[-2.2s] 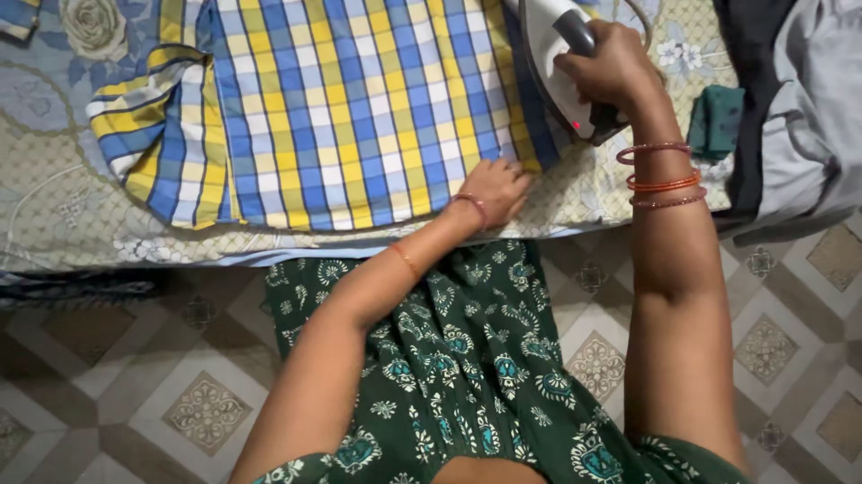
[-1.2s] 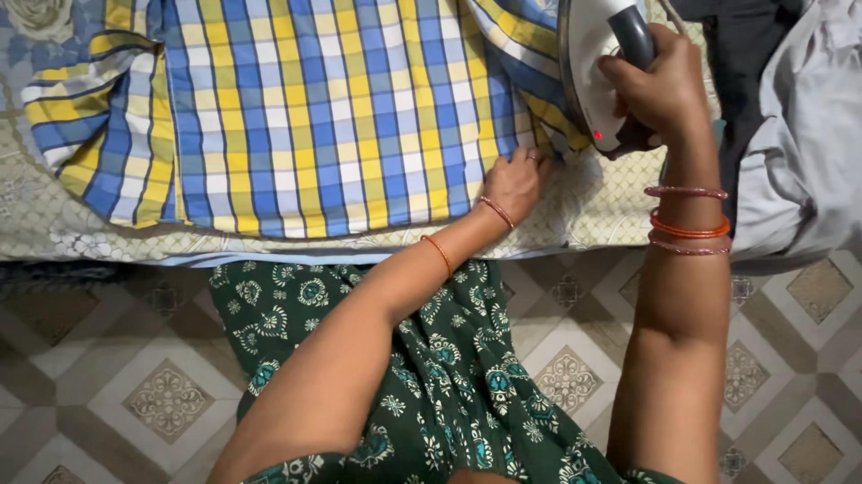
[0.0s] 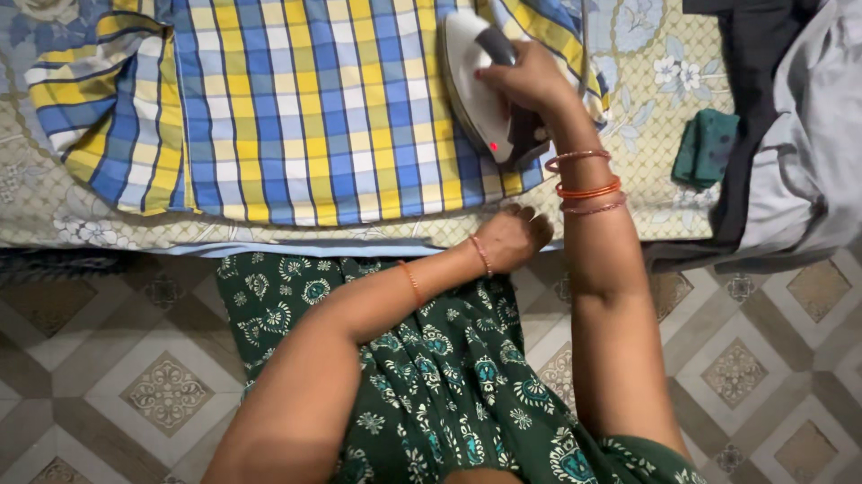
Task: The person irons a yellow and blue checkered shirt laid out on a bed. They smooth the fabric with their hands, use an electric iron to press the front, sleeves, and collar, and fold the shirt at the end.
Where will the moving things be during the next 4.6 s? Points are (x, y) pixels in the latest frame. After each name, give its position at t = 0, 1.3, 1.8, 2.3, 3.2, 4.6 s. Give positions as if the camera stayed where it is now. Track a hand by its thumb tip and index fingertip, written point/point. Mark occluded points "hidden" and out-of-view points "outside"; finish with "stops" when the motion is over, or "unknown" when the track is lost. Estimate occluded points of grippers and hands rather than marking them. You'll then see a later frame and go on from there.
white and black electric iron: (493, 91) (512, 169) (442, 176) (492, 183) (500, 190) (507, 172)
yellow and blue checkered shirt: (323, 91) (323, 91) (323, 91) (323, 91) (323, 91) (348, 111)
left hand: (532, 244)/(542, 231) (419, 158)/(410, 128) (298, 206)/(277, 196) (296, 202)/(279, 188) (350, 230)/(355, 199) (362, 67)/(361, 64)
right hand: (482, 73)/(491, 71) (506, 164)/(513, 154) (437, 181)/(445, 170) (497, 190)/(507, 181) (506, 200)/(514, 194) (513, 197)/(524, 181)

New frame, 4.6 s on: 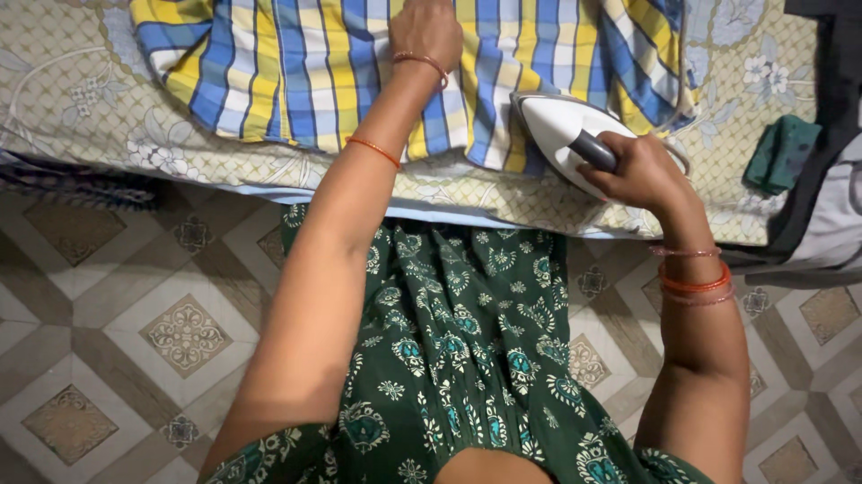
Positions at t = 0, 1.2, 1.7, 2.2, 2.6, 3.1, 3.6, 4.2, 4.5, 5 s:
white and black electric iron: (582, 145) (549, 198) (543, 196) (490, 183) (393, 176) (492, 176) (522, 179) (527, 187) (652, 189) (810, 88)
yellow and blue checkered shirt: (424, 60) (413, 64) (414, 60) (410, 58) (410, 54) (412, 61) (419, 62) (423, 47) (425, 44) (425, 18)
left hand: (445, 16)/(444, 13) (308, 128)/(308, 125) (286, 100)/(286, 112) (283, 103)/(279, 114) (287, 106)/(283, 114) (286, 106)/(283, 113) (287, 104)/(284, 108) (325, 112)/(317, 112) (336, 108)/(332, 119) (335, 115)/(340, 129)
right hand: (583, 172)/(597, 158) (572, 202)/(569, 183) (563, 197)/(564, 180) (518, 182)/(511, 161) (426, 169)/(430, 153) (514, 172)/(519, 157) (538, 178)/(544, 162) (536, 182)/(544, 172) (646, 185)/(654, 171) (731, 72)/(776, 81)

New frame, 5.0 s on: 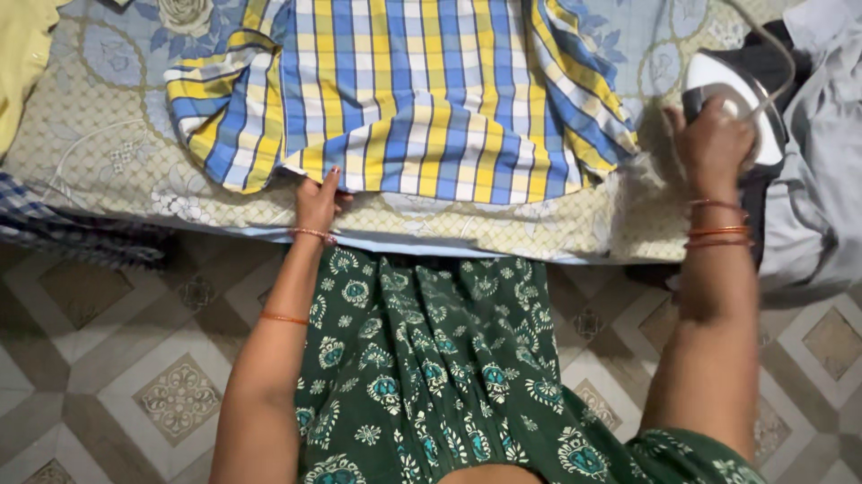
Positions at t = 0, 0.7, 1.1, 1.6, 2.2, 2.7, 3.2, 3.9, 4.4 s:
white and black electric iron: (731, 118) (693, 137) stops
yellow and blue checkered shirt: (411, 87) (417, 75) (410, 72) (415, 74) (413, 141) (418, 138) (407, 129) (414, 135) (413, 138)
left hand: (337, 169)/(341, 181) (293, 161)/(296, 168) (289, 157)/(279, 166) (279, 166)/(273, 167) (265, 288)/(251, 281) (431, 176)/(425, 164) (486, 154)/(474, 112) (490, 159)/(480, 118) (490, 159)/(481, 118)
right hand: (671, 114)/(709, 118) (587, 187)/(586, 156) (543, 192)/(549, 157) (566, 173)/(564, 173) (552, 291)/(545, 280) (634, 162)/(632, 156) (636, 154)/(647, 144) (559, 78)/(597, 66) (595, 78)/(617, 63)

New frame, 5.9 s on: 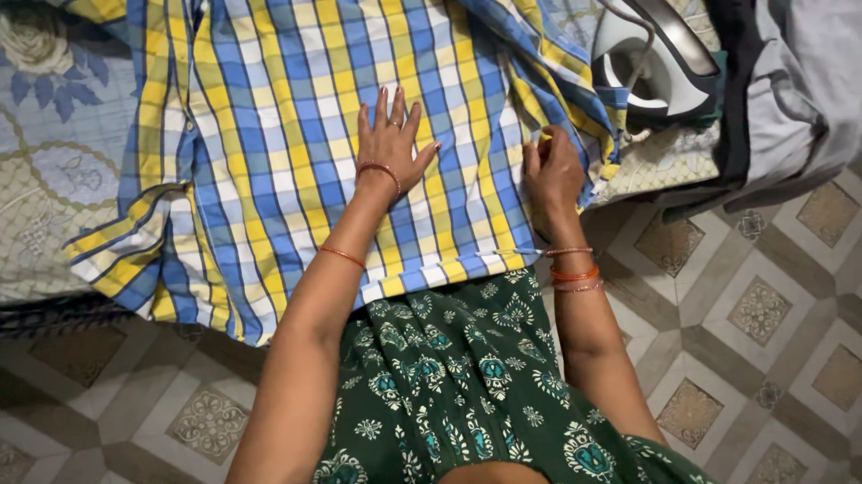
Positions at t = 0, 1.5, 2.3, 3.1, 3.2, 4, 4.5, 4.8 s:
yellow and blue checkered shirt: (343, 141) (370, 142) (364, 146) (353, 140) (360, 145) (379, 130) (362, 131) (362, 131)
left hand: (436, 147)/(416, 104) (401, 106)/(366, 65) (130, 17)/(63, 13) outside (263, 9)/(256, 1) (247, 21)/(239, 25) (336, 42)/(312, 16) (283, 42)/(231, 15)
right hand: (532, 146)/(552, 132) outside (395, 62)/(412, 21) (397, 64)/(414, 25) (399, 52)/(413, 11) outside (355, 47)/(345, 24) (397, 30)/outside

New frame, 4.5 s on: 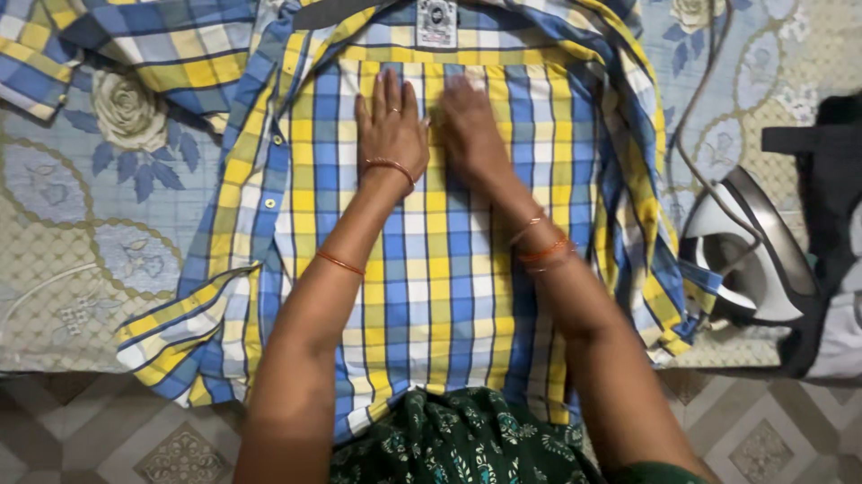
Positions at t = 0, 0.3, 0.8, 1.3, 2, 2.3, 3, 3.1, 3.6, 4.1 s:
yellow and blue checkered shirt: (431, 208) (431, 208) (431, 208) (431, 208) (431, 208) (431, 208) (431, 208) (431, 208) (415, 240) (412, 229)
left hand: (426, 118)/(405, 81) (372, 115)/(321, 71) (332, 157)/(289, 130) (355, 137)/(348, 106) (345, 135)/(309, 102) (424, 210)/(398, 170) (387, 270)/(347, 231) (369, 278)/(328, 241) (234, 335)/(213, 337) (229, 320)/(223, 337)
right hand: (443, 125)/(439, 98) (497, 126)/(534, 77) (485, 189)/(522, 144) (445, 160)/(463, 118) (536, 126)/(576, 98) (426, 216)/(450, 174) (446, 261)/(483, 213) (457, 266)/(494, 218) (527, 269)/(572, 230) (536, 264)/(578, 227)

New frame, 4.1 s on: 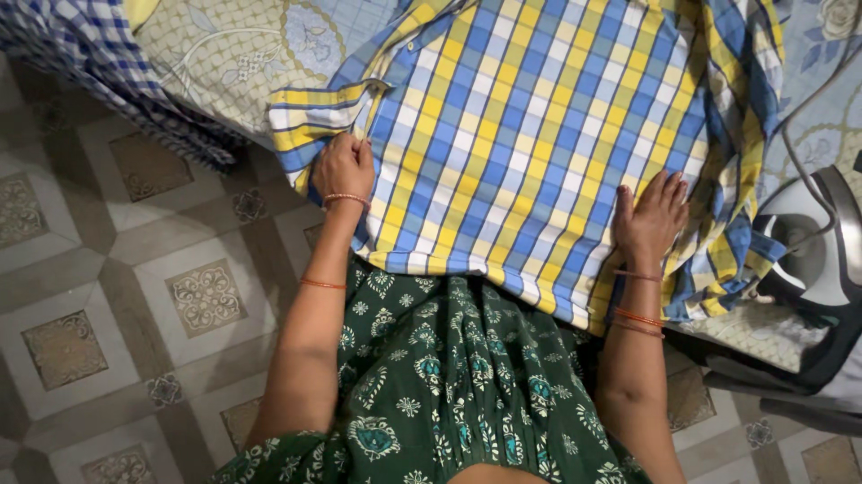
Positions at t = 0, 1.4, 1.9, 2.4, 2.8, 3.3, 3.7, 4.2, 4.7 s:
white and black electric iron: (811, 245) (811, 245) (838, 239) outside (681, 214) (631, 192) (631, 191) (643, 188) (697, 108)
left hand: (368, 140)/(356, 153) (506, 145)/(496, 110) (549, 158)/(541, 123) (548, 156)/(544, 125) (549, 155)/(543, 125) (552, 154)/(546, 124) (552, 153)/(546, 124) (577, 144)/(569, 101) (590, 146)/(582, 100)
right hand: (623, 189)/(665, 172) (766, 286)/(781, 265) (780, 265)/(820, 227) outside (713, 234)/(732, 177) (700, 240)/(701, 223) (648, 178)/(691, 151) (662, 181)/(688, 175) (729, 93)/(746, 89)

